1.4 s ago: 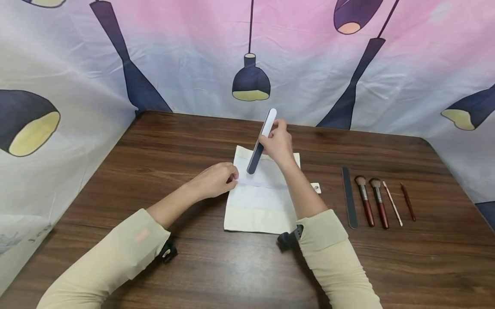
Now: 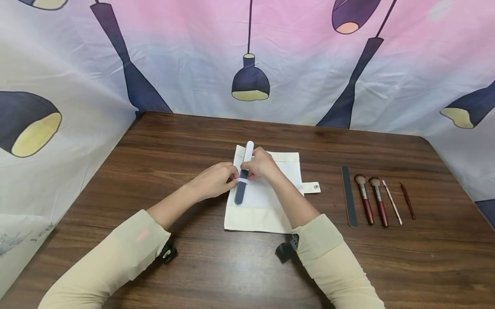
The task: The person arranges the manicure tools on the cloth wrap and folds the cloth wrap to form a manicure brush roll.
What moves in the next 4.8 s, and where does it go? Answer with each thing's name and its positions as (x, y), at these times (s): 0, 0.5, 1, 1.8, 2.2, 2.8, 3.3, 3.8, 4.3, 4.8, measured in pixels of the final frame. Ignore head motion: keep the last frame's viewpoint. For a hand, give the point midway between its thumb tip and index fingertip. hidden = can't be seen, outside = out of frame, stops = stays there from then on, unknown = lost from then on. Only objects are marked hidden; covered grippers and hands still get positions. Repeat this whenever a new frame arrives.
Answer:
black nail file: (349, 196) (349, 196) (349, 196) (349, 196) (349, 196) (348, 196) (346, 195) (333, 177) (304, 154) (278, 144)
left hand: (230, 181) (230, 181) (229, 183) (241, 181) (242, 187) stops
right hand: (241, 161) (241, 168) (239, 174) (290, 169) (341, 180) (341, 194) (338, 185) (327, 164) (300, 144) (273, 134)

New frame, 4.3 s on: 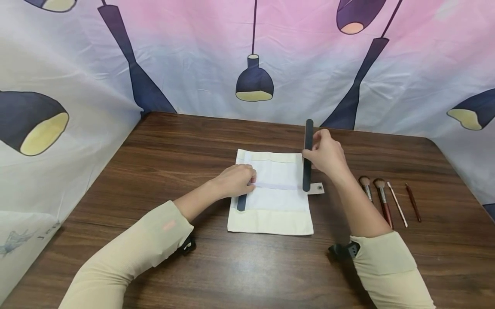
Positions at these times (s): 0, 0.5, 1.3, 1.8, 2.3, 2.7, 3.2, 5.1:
black nail file: (308, 154) (280, 144) (267, 150) (266, 155) (264, 168) (263, 175) (262, 179) (263, 182)
right hand: (303, 144) (277, 135) (262, 141) (261, 146) (259, 158) (258, 164) (258, 176) (362, 188)

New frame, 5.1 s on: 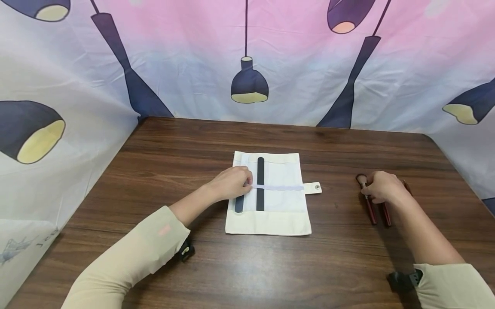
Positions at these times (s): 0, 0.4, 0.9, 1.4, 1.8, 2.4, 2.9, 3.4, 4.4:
red-handled brush: (367, 199) (367, 200) (343, 178) (305, 157) (287, 144) (277, 159) (275, 167) (272, 177) (272, 187)
left hand: (244, 187) (244, 187) (258, 189) (260, 190) stops
right hand: (360, 186) (360, 186) (337, 165) (302, 142) (287, 133) (276, 148) (272, 157) (267, 167) (269, 174)

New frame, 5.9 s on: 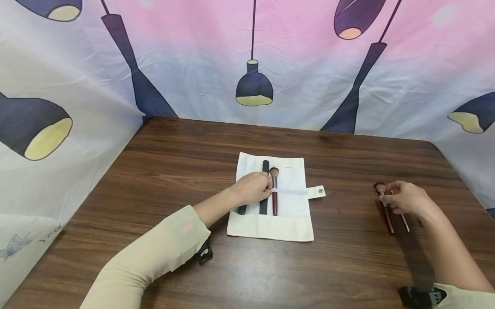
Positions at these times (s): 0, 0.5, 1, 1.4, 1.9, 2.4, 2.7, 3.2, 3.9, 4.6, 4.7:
red-handled brush: (385, 208) (377, 201) (369, 195) (363, 190) (328, 172) (300, 159) (294, 156) (292, 160) (289, 169) (286, 177) (286, 178)

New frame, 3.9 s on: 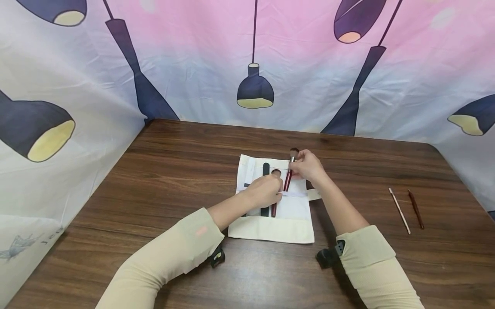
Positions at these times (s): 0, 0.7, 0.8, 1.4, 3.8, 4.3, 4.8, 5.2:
red-handled brush: (290, 171) (287, 179) (287, 180) (286, 186) (285, 194) stops
thin pale cuticle pusher: (400, 210) (400, 210) (400, 210) (400, 210) hidden hidden (386, 203) (358, 178)
right hand: (287, 161) (283, 170) (283, 170) (282, 176) unknown

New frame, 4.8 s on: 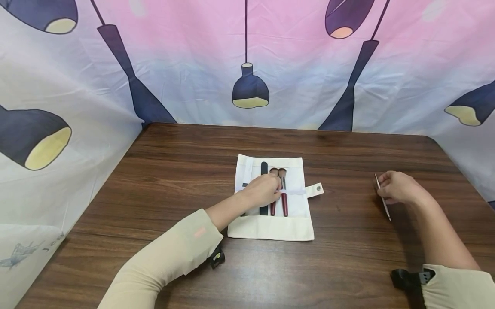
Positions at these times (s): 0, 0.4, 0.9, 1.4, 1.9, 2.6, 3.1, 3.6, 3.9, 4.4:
thin pale cuticle pusher: (383, 197) (352, 173) (323, 155) (301, 156) (296, 165) (295, 170) (292, 176) (292, 181) (293, 183) (292, 193)
right hand: (371, 185) (348, 161) (323, 146) (299, 147) (293, 155) (292, 158) (289, 164) (286, 169) (288, 170) (288, 181)

